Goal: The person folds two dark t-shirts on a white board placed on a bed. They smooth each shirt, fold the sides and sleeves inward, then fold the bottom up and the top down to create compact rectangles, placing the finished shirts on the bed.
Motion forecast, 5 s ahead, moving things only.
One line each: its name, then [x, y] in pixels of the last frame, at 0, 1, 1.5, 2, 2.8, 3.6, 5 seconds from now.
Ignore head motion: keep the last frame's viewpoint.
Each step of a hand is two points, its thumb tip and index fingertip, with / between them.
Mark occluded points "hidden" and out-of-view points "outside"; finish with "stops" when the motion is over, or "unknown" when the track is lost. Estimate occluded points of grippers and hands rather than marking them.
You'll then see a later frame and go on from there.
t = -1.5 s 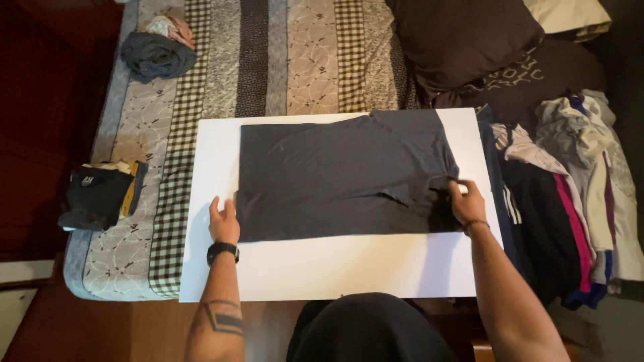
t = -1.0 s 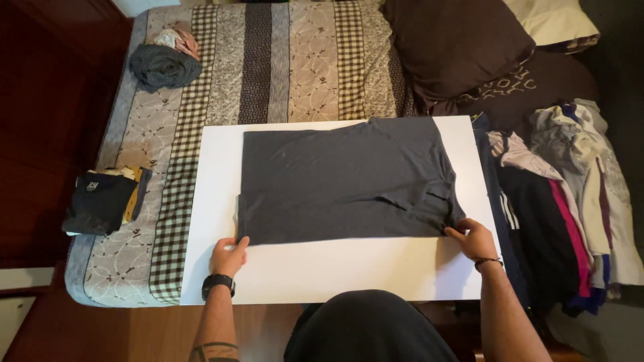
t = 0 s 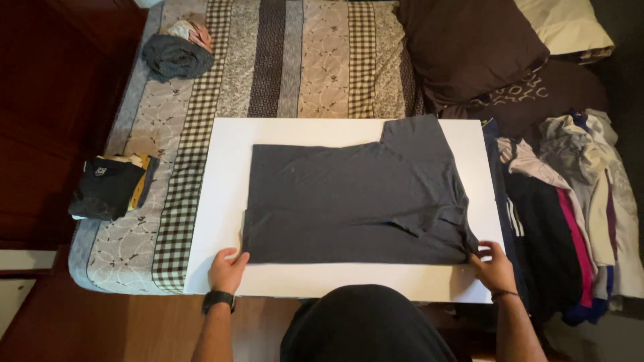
left hand: [247, 254]/[237, 252] [273, 213]/[271, 214] [275, 211]/[266, 211] [294, 223]/[276, 204] [403, 223]/[397, 231] [400, 226]/[392, 208] [387, 268]/[378, 244]
right hand: [472, 257]/[478, 246] [381, 217]/[382, 214] [375, 221]/[381, 219] [379, 234]/[378, 217] [450, 217]/[453, 220] [469, 237]/[471, 221] [473, 256]/[478, 249]

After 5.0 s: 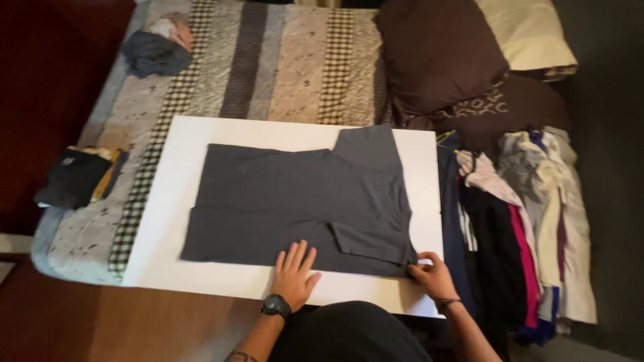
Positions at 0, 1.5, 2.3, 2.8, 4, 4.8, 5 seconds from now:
dark gray t-shirt: [307, 206] [297, 219] [311, 210] [317, 211] [298, 227] stops
left hand: [318, 274]/[313, 249] [230, 216]/[222, 197] [237, 158]/[233, 147] [232, 157]/[231, 154] [213, 204]/[214, 199] [205, 217]/[210, 209] [203, 221]/[210, 215]
right hand: [410, 268]/[416, 261] [380, 218]/[391, 203] [394, 167]/[402, 147] [404, 157]/[405, 154] [398, 228]/[406, 217] [403, 229]/[408, 219] [403, 230]/[408, 221]

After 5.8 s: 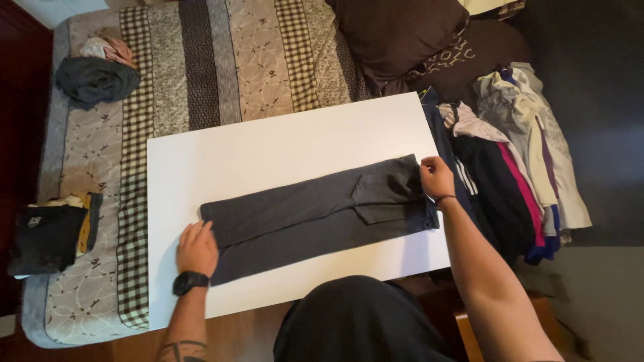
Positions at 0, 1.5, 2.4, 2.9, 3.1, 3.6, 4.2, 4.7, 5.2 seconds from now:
dark gray t-shirt: [318, 218] [319, 216] [319, 218] [291, 228] [294, 228] [292, 229] [292, 229] [293, 228] [298, 228]
left hand: [211, 236]/[211, 222] [232, 239]/[233, 220] [226, 222]/[215, 228] [192, 226]/[174, 222] [241, 214]/[229, 202] [347, 206]/[332, 191] [330, 201]/[322, 191] [313, 228]/[304, 209] [300, 234]/[297, 222]
right hand: [422, 168]/[422, 162] [355, 216]/[356, 213] [387, 197]/[388, 174] [377, 213]/[381, 185] [379, 213]/[386, 198] [385, 206]/[390, 184] [386, 189]/[379, 180] [380, 194]/[384, 175] [322, 230]/[318, 223]

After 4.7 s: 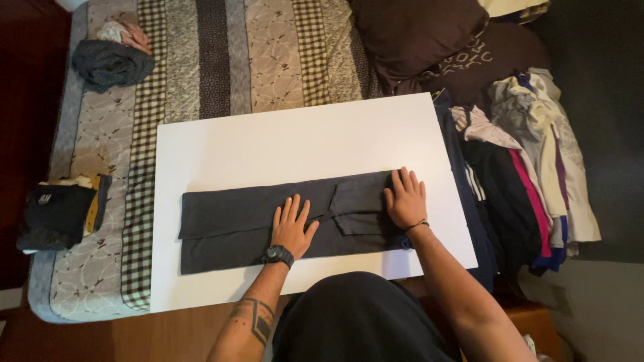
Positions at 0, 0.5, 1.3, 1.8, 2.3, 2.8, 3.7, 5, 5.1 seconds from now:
left hand: [317, 222]/[308, 202] [303, 228]/[301, 216] [294, 225]/[295, 222] [296, 226]/[297, 224] [298, 225]/[297, 221] [294, 227]/[292, 222] [324, 244]/[323, 240] [194, 224]/[164, 212] [190, 233]/[173, 214]
right hand: [386, 192]/[391, 173] [325, 226]/[321, 218] [330, 225]/[329, 222] [325, 228]/[325, 226] [325, 226]/[325, 221] [319, 227]/[317, 225] stops

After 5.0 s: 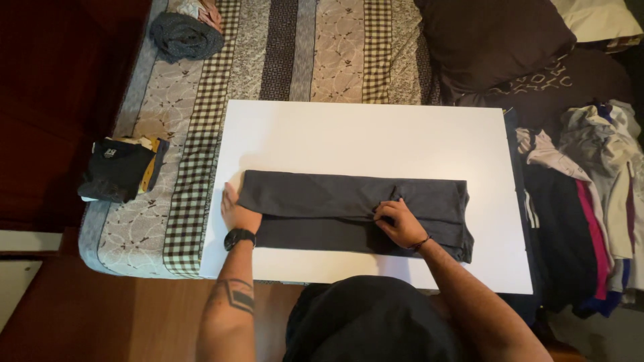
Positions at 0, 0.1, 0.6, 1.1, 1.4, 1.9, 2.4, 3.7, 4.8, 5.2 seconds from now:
dark gray t-shirt: [357, 213] [357, 213] [352, 212] [354, 212] [362, 205] [367, 205] [372, 207] [387, 201] [392, 204] [392, 204]
left hand: [256, 196]/[229, 179] [247, 205]/[235, 184] [237, 208]/[247, 201] [284, 191]/[270, 174] [288, 190]/[273, 172] [271, 199]/[249, 191] [281, 198]/[268, 192] [372, 204]/[363, 181] [376, 238]/[359, 225] [377, 240]/[359, 223]
right hand: [376, 223]/[377, 220] [376, 223]/[377, 219] [377, 226]/[376, 219] [422, 202]/[436, 184] [434, 194]/[448, 175] [435, 195]/[447, 174] [338, 225]/[336, 208] [323, 201]/[321, 179] [376, 204]/[384, 179] [381, 201]/[389, 179]

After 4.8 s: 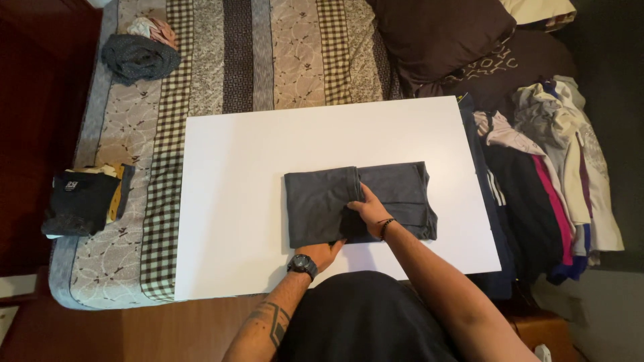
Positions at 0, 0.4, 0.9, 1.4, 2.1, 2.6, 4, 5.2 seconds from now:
dark gray t-shirt: [359, 204] [359, 204] [359, 205] [358, 205] [359, 202] [323, 208] [331, 211] [322, 207]
left hand: [346, 240]/[330, 230] [346, 242]/[329, 228] [328, 263]/[324, 254] [317, 204]/[306, 185] [304, 209]/[289, 200] [288, 207]/[283, 187] [316, 212]/[299, 193] [332, 239]/[337, 245]
right hand: [345, 206]/[350, 180] [349, 203]/[354, 180] [336, 212]/[338, 188] [337, 215]/[339, 189] [316, 219]/[316, 204] [275, 194]/[280, 187] [341, 219]/[340, 200] [344, 212]/[347, 205]

